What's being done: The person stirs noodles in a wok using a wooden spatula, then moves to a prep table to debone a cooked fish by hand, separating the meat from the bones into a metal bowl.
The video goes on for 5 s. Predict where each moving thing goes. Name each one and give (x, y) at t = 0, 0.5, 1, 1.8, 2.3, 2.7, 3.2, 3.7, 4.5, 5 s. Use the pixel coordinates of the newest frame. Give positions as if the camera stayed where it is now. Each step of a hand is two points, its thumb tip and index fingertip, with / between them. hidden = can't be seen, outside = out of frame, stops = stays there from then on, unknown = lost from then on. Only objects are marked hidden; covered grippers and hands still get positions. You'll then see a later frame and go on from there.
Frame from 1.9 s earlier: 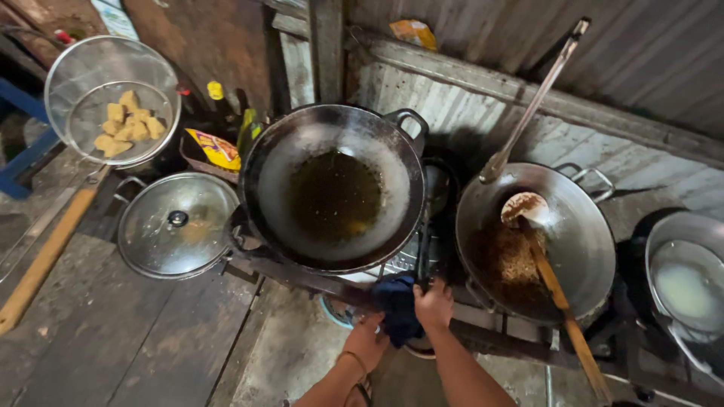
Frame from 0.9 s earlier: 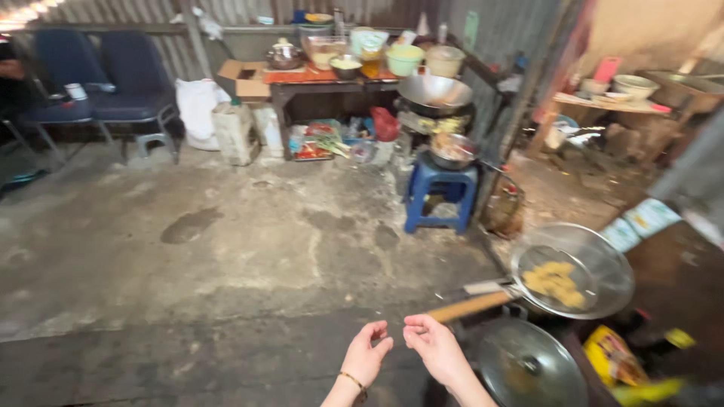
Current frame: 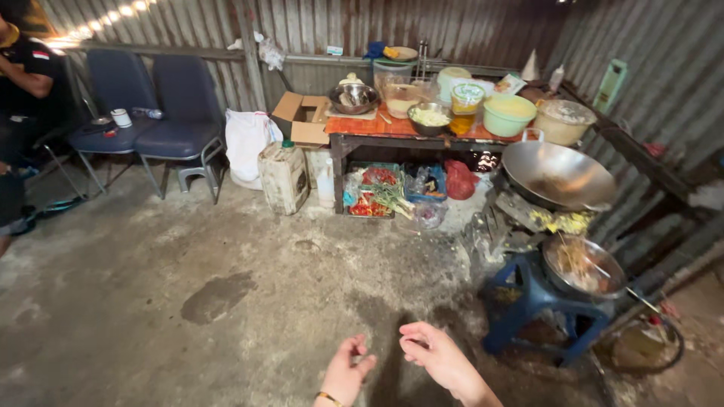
large steel mixing bowl: (353, 99) (353, 99) (353, 99) (355, 99) (353, 101) (353, 115) (350, 101) stops
cooked fish: hidden (346, 96) (346, 96) (346, 96) (346, 96) (346, 96) (346, 96) (348, 115) (350, 110) (352, 109)
left hand: (370, 364)/(360, 344) (349, 193)/(340, 185) (349, 129)/(341, 126) (338, 101)/(327, 96) (331, 106)/(326, 103) (329, 120)/(325, 116) (337, 102)/(333, 92) (347, 120)/(339, 123) (349, 107)/(346, 112) (350, 101)/(351, 108)
right hand: (404, 346)/(400, 336) (358, 181)/(358, 180) (367, 124)/(369, 126) (364, 106)/(365, 108) (367, 103)/(378, 94) (373, 117)/(382, 113) (362, 101)/(370, 94) (340, 109)/(351, 104) (344, 108)/(354, 111) (353, 106)/(357, 112)

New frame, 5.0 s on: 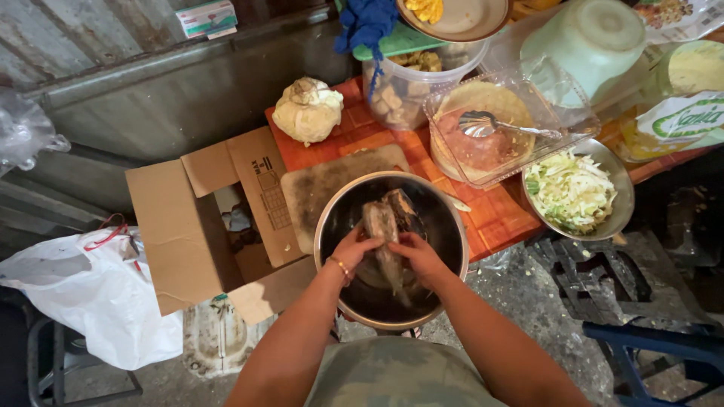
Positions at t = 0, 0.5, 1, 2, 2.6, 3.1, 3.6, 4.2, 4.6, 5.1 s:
cooked fish: (384, 240) (393, 223) (398, 224) (402, 219) (401, 222) (401, 229) (425, 226) (442, 225) (464, 237) (448, 229)
cooked fish half fillet: hidden hidden hidden hidden hidden hidden (373, 230) (365, 222) (414, 195) (410, 193)
left hand: (380, 239)/(366, 221) (393, 223)/(379, 198) (393, 225)/(386, 197) (399, 219)/(388, 193) (394, 222)/(390, 201) (402, 237)/(391, 209) (386, 238)/(372, 213) (359, 219)/(356, 192) (407, 196)/(402, 185) (401, 199)/(380, 187)
right hand: (391, 245)/(394, 237) (406, 225)/(403, 211) (402, 228)/(401, 206) (408, 223)/(403, 203) (412, 225)/(399, 207) (412, 231)/(402, 216) (430, 221)/(420, 208) (460, 216)/(445, 208) (486, 233)/(461, 225) (469, 219)/(448, 216)

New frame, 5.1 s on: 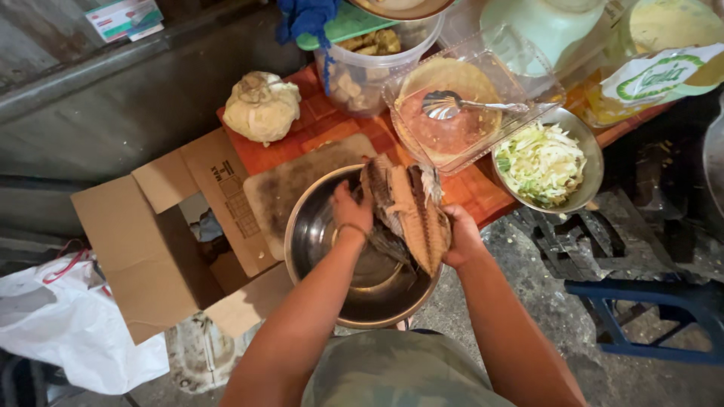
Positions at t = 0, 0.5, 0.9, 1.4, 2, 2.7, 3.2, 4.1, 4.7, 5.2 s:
cooked fish: (421, 220) (369, 220) (368, 222) (364, 229) (338, 239) (339, 235) (325, 235) (334, 229) (350, 230) (348, 245)
cooked fish half fillet: (379, 187) (392, 194) stops
left hand: (371, 193)/(348, 182) (358, 209)/(369, 197) (375, 228)/(366, 198) (369, 236)/(355, 207) (340, 244)/(332, 220) (335, 224)/(336, 212) (325, 237)/(322, 218) (338, 240)/(321, 187) (348, 238)/(314, 198) (351, 251)/(334, 224)
right hand: (441, 208)/(420, 206) (402, 197)/(411, 181) (402, 196)/(404, 186) (402, 206)/(403, 204) (391, 212)/(391, 206) (370, 223)/(366, 216) (365, 233)/(366, 226) (349, 229)/(352, 216) (413, 210)/(411, 208) (451, 203)/(458, 199)

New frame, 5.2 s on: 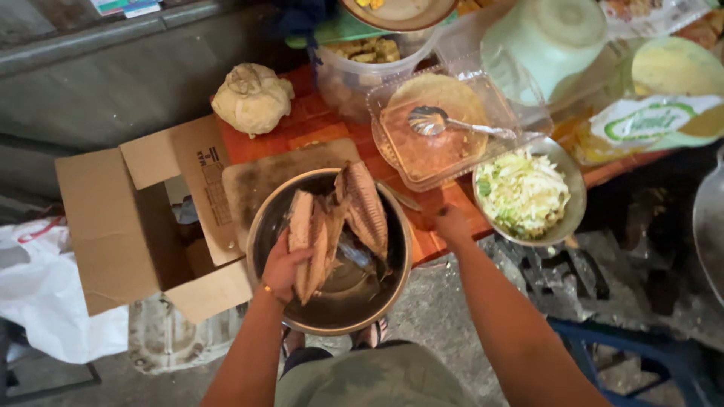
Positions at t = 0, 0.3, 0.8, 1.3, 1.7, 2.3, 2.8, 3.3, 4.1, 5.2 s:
cooked fish: (310, 244) (310, 258) (341, 253) (339, 249) (331, 249) (334, 259) (342, 260) (342, 261) (341, 244) (298, 229)
left hand: (311, 251)/(300, 222) (310, 265)/(301, 238) (330, 263)/(336, 231) (329, 255)/(340, 226) (322, 256)/(339, 230) (324, 260)/(352, 240) (332, 260)/(359, 243) (330, 260)/(357, 241) (336, 244)/(339, 220) (292, 212)/(298, 206)
right hand: (428, 218)/(437, 215) (409, 201)/(419, 205) (437, 218)/(436, 210) (438, 215)/(439, 212) (424, 211)/(428, 207) (361, 232)/(361, 223) (370, 235)/(369, 224) (368, 230)/(367, 221) (430, 214)/(436, 209) (369, 235)/(376, 223)

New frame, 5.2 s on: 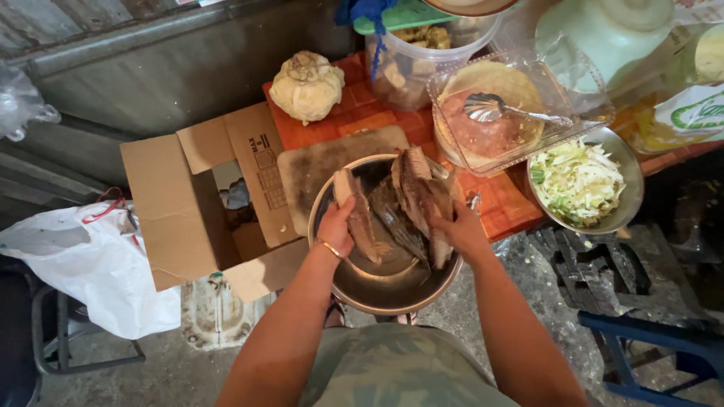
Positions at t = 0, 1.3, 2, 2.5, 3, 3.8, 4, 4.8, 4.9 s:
cooked fish: (356, 215) (392, 212) (379, 213) (378, 213) (388, 215) (385, 222) stops
left hand: (352, 198)/(356, 192) (387, 194)/(386, 190) (371, 191)/(368, 193) (374, 199)/(371, 194) (393, 205)/(392, 199) (392, 209)/(390, 201) (391, 200)/(390, 195) (392, 215)/(391, 206) (393, 213)/(390, 205)
right hand: (429, 221)/(434, 210) (392, 230)/(405, 218) (405, 216)/(405, 205) (402, 220)/(403, 212) (394, 194)/(393, 187) (413, 181)/(412, 183) (407, 191)/(405, 190) (405, 194)/(404, 197) (403, 203)/(401, 204)

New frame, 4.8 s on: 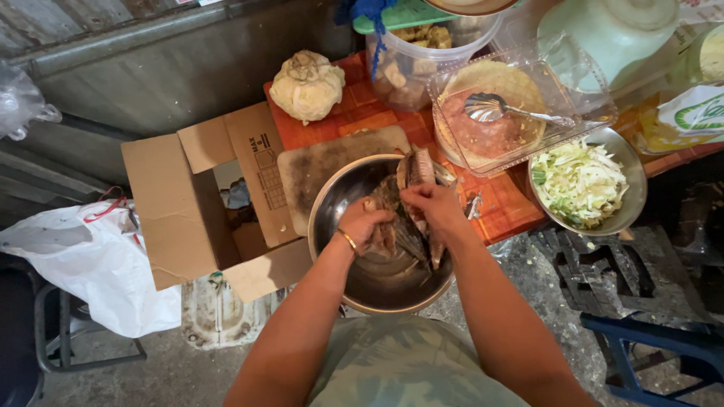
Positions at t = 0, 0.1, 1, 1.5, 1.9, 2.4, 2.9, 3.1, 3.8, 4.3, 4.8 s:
cooked fish: (381, 226) (382, 224) (391, 223) (388, 221) (390, 218) (388, 217) (393, 216) (389, 218) (391, 217) (384, 213) (379, 209)
left hand: (391, 215)/(390, 205) (392, 213)/(389, 204) (389, 217)/(394, 209) (393, 214)/(392, 201) (394, 211)/(392, 199) (393, 209)/(391, 196) (381, 189)/(391, 190) (384, 192)/(388, 195) (381, 187)/(390, 191) (382, 193)/(386, 195) (375, 191)/(374, 197)
right hand: (405, 193)/(404, 196) (402, 202)/(400, 203) (484, 197)/(480, 197) (439, 206)/(441, 203) (405, 220)/(410, 208) (404, 213)/(405, 201) (413, 202)/(411, 195) (403, 211)/(402, 203) (397, 211)/(404, 193) (385, 212)/(394, 190) (385, 210)/(388, 193)

